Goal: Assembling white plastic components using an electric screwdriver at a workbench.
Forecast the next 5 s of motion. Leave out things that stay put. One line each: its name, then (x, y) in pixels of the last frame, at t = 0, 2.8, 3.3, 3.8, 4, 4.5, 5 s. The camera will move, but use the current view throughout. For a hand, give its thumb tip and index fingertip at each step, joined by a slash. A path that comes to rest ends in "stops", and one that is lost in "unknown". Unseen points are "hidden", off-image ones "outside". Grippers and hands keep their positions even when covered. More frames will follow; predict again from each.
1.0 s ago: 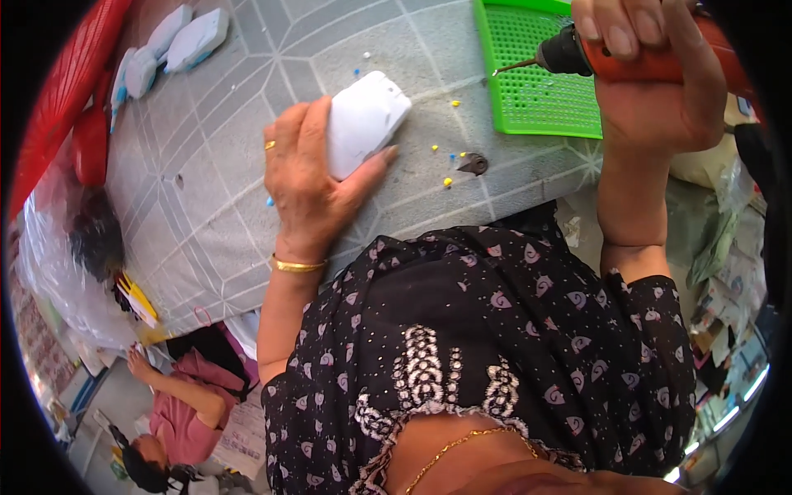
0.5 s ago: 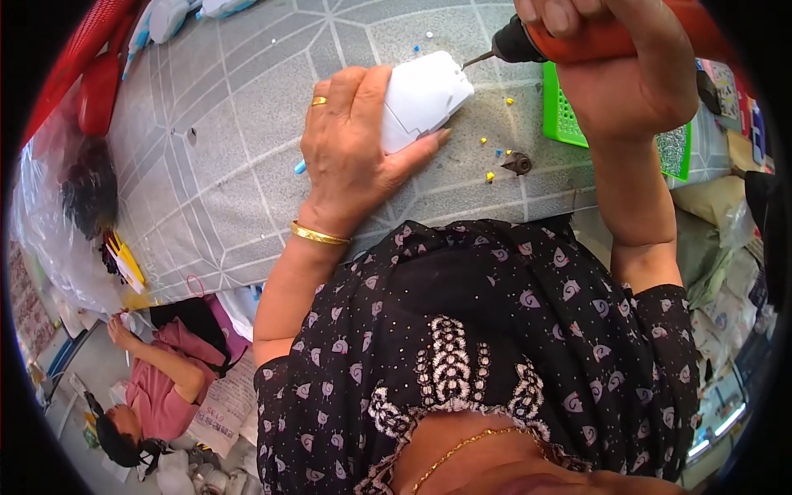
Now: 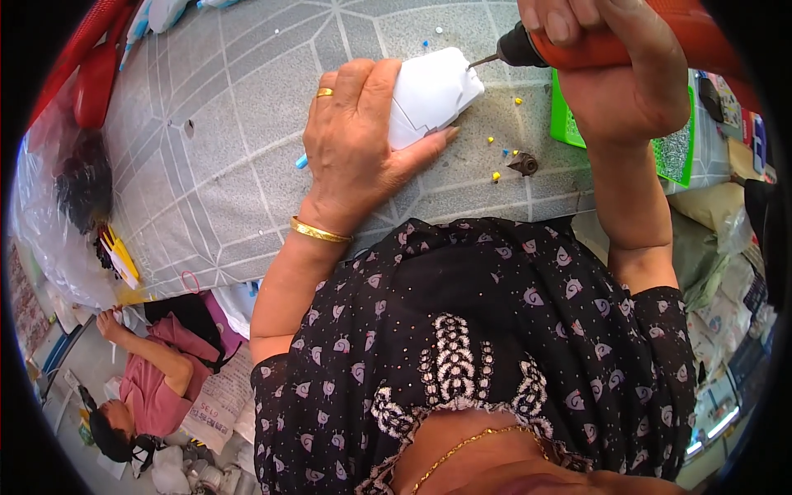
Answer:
orange electric screwdriver: (613, 40) hidden hidden (586, 33) (631, 37) (685, 69) (736, 110)
white plastic component with blue tip: (167, 11) (167, 11) (167, 11) (167, 11) (167, 11) (167, 11) (164, 33)
white plastic bag: (240, 307) (240, 307) (268, 338) (267, 317) (269, 319) (241, 333) (241, 333)
left hand: (439, 132)/(401, 63) (289, 316)/(264, 316) (277, 291)/(255, 283) (275, 305)/(250, 285) (270, 313)/(247, 298) (167, 46)/(147, 10) (181, 49)/(154, 26)

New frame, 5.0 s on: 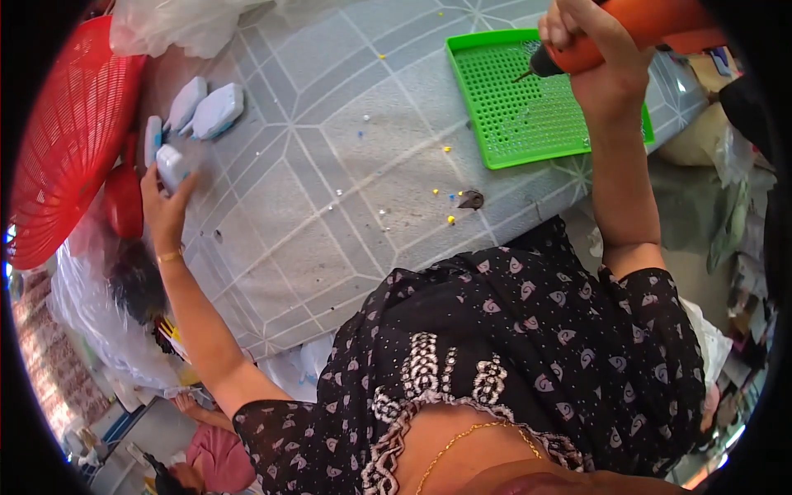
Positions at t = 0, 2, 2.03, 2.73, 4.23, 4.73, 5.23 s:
orange electric screwdriver: (619, 31) (511, 79) (485, 88) (404, 108) hidden (513, 27) (614, 14)
white plastic component with blue tip: (172, 167) (376, 172) (376, 173) (379, 174) (284, 372) hidden hidden
left hand: (191, 177)/(162, 160) (394, 190)/(354, 151) (393, 190)/(353, 152) (394, 193)/(355, 153) (300, 371)/(272, 371) (156, 254)/(139, 252) (166, 140)/(153, 142)
right hand: (611, 21)/(608, 7) outside (417, 20)/outside (342, 73)/(362, 39) unknown

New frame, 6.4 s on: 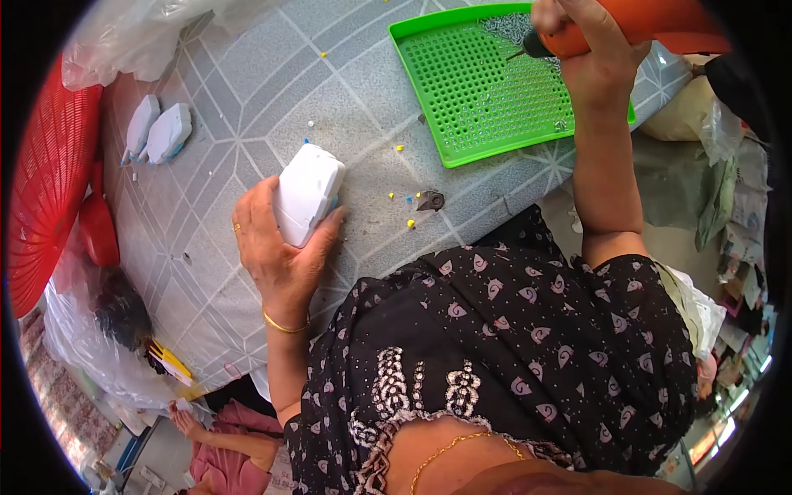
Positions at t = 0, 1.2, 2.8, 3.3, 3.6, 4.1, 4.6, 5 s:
orange electric screwdriver: (619, 22) (365, 88) (307, 141) (373, 71) (407, 42) (451, 10) outside (637, 6)
white plastic component with blue tip: (306, 194) (331, 181) (340, 172) (291, 206) (254, 399) hidden hidden hidden
white plastic component with blue tip: (142, 124) (142, 124) (142, 124) (142, 124) (142, 124) (142, 124) (157, 101) (103, 151)
left hand: (332, 216)/(277, 179) (352, 198)/(303, 166) (357, 194)/(310, 156) (314, 222)/(280, 222) (269, 391)/(244, 390) (192, 347)/(175, 348) (163, 118)/(155, 94) (117, 152)/(97, 146)
right hand: outside (263, 71)/(304, 30) (237, 141)/(296, 98) unknown

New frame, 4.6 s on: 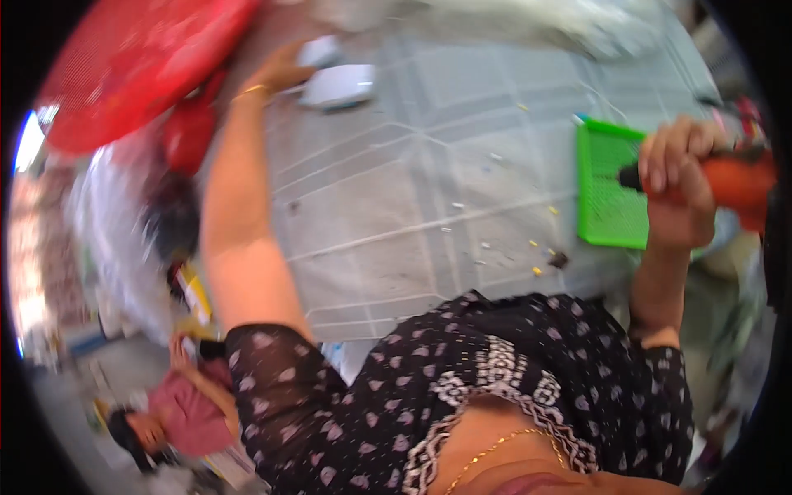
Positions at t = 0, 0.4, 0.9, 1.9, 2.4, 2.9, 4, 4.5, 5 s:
orange electric screwdriver: (715, 179) (729, 177) (718, 172) (679, 197) (601, 202) (601, 201) (569, 196) (589, 169) (600, 153)
white plastic component with blue tip: (317, 52) (278, 59) (470, 220) (502, 219) (499, 220) (499, 218) (498, 217) (316, 315) hidden
left hand: (315, 71)/(312, 44) (276, 73)/(251, 55) (452, 246)/(437, 185) (500, 242)/(485, 185) (505, 243)/(487, 189) (504, 242)/(489, 187) (505, 240)/(491, 188) (344, 301)/(311, 273) (335, 346)/(304, 340)
right hand: (687, 166)/(697, 151) (711, 142)/(718, 143) (693, 136)/(708, 138) (709, 170)/(708, 147) (599, 159)/(605, 131) (598, 170)/(608, 142) (544, 196)/(577, 172) unknown

